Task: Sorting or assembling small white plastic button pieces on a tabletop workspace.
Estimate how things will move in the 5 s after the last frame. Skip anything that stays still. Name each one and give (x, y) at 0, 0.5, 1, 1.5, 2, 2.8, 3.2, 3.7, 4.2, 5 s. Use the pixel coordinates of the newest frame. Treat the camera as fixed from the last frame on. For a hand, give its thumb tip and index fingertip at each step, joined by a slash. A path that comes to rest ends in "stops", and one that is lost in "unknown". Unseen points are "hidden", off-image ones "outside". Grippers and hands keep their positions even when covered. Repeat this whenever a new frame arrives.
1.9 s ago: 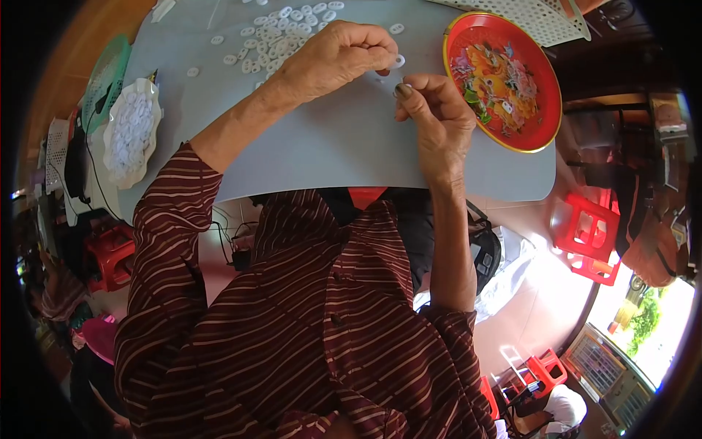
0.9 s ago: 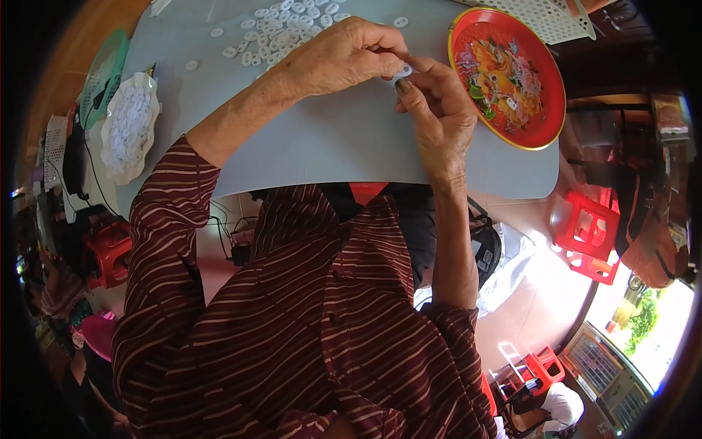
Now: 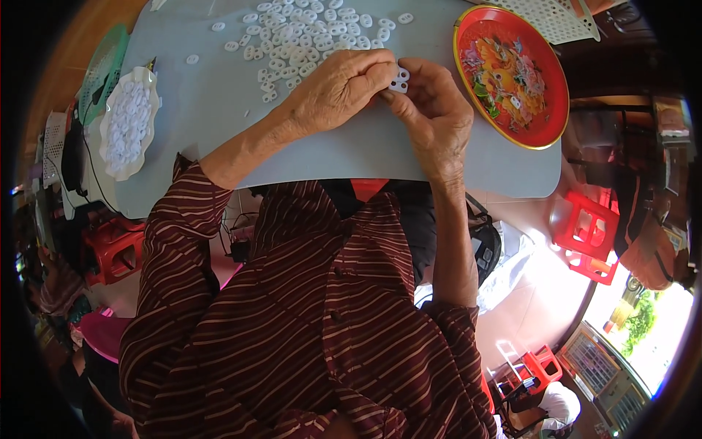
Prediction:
white oval plastic button piece: (400, 75) (400, 75) (401, 73) (402, 80) (398, 78) (399, 89) (399, 93) (407, 85) hidden hidden
left hand: (394, 73)/(386, 76) (391, 72)/(381, 77) (391, 72)/(386, 76) (394, 75)/(390, 78) (392, 77)/(384, 82) (391, 86)/(381, 88) (389, 85)/(380, 95) (395, 85)/(387, 96) (393, 89)/(388, 101) (370, 60)/(373, 88)
right hand: (384, 94)/(402, 67) (388, 94)/(400, 67) (388, 94)/(408, 63) (394, 98)/(408, 66) (389, 97)/(401, 71) (387, 102)/(403, 90) (386, 103)/(401, 93) (403, 94)/(408, 82) outside (441, 71)/(449, 71)

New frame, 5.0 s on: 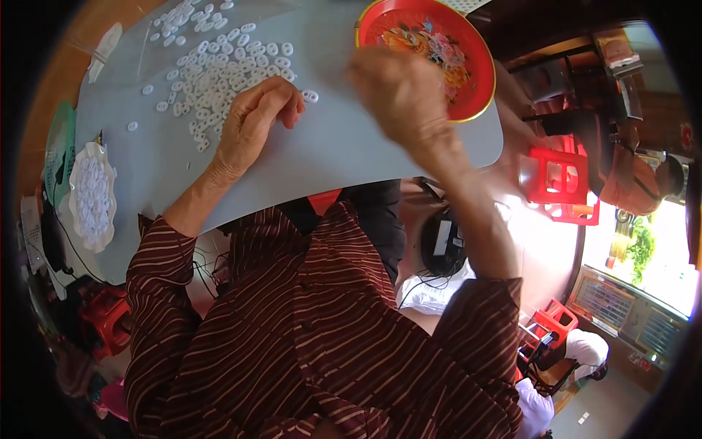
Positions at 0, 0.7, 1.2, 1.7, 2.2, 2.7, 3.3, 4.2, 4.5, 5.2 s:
white rectangular two-hole plastic piece: (443, 85) (443, 85) (422, 81) (399, 79) (372, 78) (360, 84) (351, 114) (350, 110) (337, 97) (318, 103)
left hand: (285, 86)/(295, 110) (299, 91)/(300, 113) (301, 96)/(302, 113) (338, 110)/(333, 121) (371, 88)/(377, 98) (356, 91)/(363, 103) (348, 114)/(344, 125) (346, 114)/(345, 125) (333, 101)/(337, 116) (306, 108)/(305, 121)
right hand: (357, 75)/(366, 73) (449, 69)/(449, 66) (449, 83)/(451, 76) (434, 79)/(436, 72) (382, 73)/(377, 76) (381, 79)/(379, 77) (443, 71)/(435, 62) (435, 65)/(436, 61) (398, 79)/(387, 73) (326, 96)/(329, 80)

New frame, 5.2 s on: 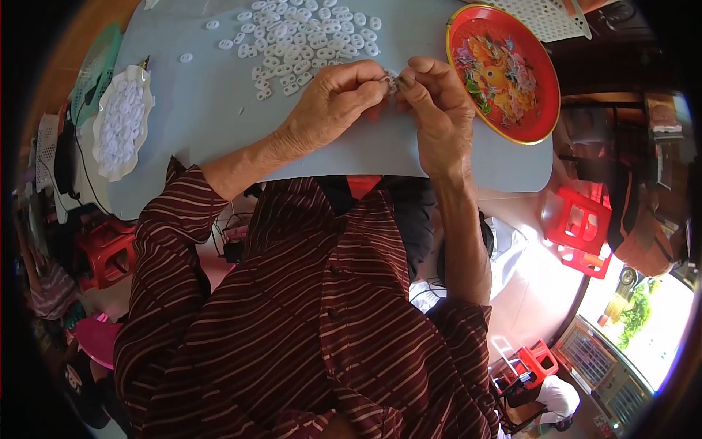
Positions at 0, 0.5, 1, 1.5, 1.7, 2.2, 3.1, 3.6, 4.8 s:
white rectangular two-hole plastic piece: (389, 85) (392, 89) (394, 92) (395, 93) (396, 92) (410, 94) (410, 85) (395, 91) (392, 101)
white oval plastic button piece: (393, 75) (393, 75) (393, 75) (393, 75) (393, 75) (398, 78) (402, 66) (398, 78) (396, 91)
left hand: (381, 85)/(376, 99) (385, 93)/(377, 105) (389, 102)/(383, 107) (390, 98)/(384, 106) (392, 98)/(387, 105) (390, 76)/(394, 67) (392, 69)/(392, 69) (404, 76)/(402, 79) (390, 84)/(375, 97)
right hand: (405, 80)/(410, 65) (405, 85)/(408, 74) (400, 83)/(404, 90) (402, 83)/(402, 91) (399, 89)/(402, 95) (419, 88)/(415, 85) (414, 86)/(410, 78) (398, 93)/(408, 69) (383, 109)/(398, 82)

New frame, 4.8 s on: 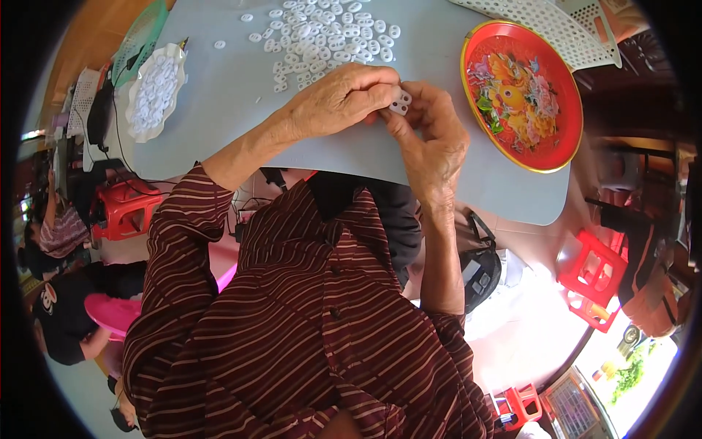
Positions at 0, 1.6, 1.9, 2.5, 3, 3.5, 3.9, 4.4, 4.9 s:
white rectangular two-hole plastic piece: hidden hidden hidden hidden (354, 69) (366, 59) (401, 80) (399, 80) (405, 98)
left hand: (396, 90)/(383, 103) (391, 102)/(389, 107) (398, 96)/(392, 108) (410, 126)/(407, 126) (408, 151)/(409, 147) (408, 145)/(404, 142) (397, 80)/(390, 90) (392, 85)/(386, 91) (400, 98)/(386, 108)
right hand: (389, 115)/(406, 90) (390, 120)/(407, 108) (396, 114)/(409, 101) outside (372, 65)/(373, 62) (378, 65)/(383, 62) (413, 70)/(406, 80) (407, 85)/(404, 86) (521, 85)/(521, 84)

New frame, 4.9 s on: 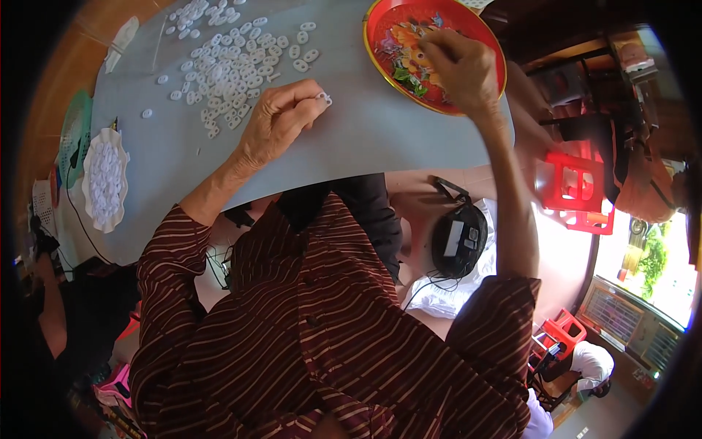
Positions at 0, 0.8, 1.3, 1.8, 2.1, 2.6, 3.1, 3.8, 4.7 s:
white rectangular two-hole plastic piece: (325, 99) (328, 103) (321, 94) (320, 92) (319, 84) (321, 87) (319, 91) (316, 88) (318, 83)
left hand: (320, 101)/(311, 115) (324, 106)/(320, 113) (320, 99)/(317, 111) (316, 93)/(316, 108) (315, 88)/(320, 101) (313, 91)/(321, 99) (311, 92)/(317, 105) stops
right hand: (428, 44)/(428, 42) (420, 55)/(427, 50) (408, 49)/(406, 36) (342, 93)/(333, 88) (338, 94)/(331, 89) (334, 102)/(326, 95) (330, 99)/(329, 94) (327, 77)/(323, 77) (328, 72)/(328, 61)

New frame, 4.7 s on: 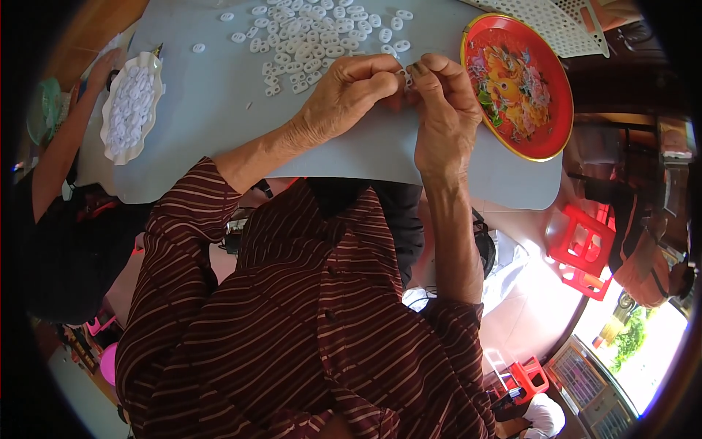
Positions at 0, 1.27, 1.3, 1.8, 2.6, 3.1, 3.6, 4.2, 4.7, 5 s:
white oval plastic button piece: (388, 50) (388, 50) (388, 50) (388, 50) (388, 50) (388, 50) (388, 50) (409, 36) (411, 60) (410, 66)
left hand: (393, 82)/(392, 95) (399, 85)/(393, 97) (398, 85)/(391, 97) (395, 87)/(381, 95) (398, 95)/(393, 101) (407, 91)/(405, 97) (387, 45)/(391, 41) (403, 38)/(408, 29) (413, 58)/(407, 73) (411, 68)/(403, 76)
right hand: (421, 71)/(424, 59) (417, 78)/(407, 85) (417, 79)/(407, 85) (420, 75)/(409, 86) (428, 77)/(415, 86) (429, 77)/(417, 86) (432, 78)/(424, 82) (416, 84)/(412, 76) (420, 80)/(425, 70) (416, 84)/(425, 66)

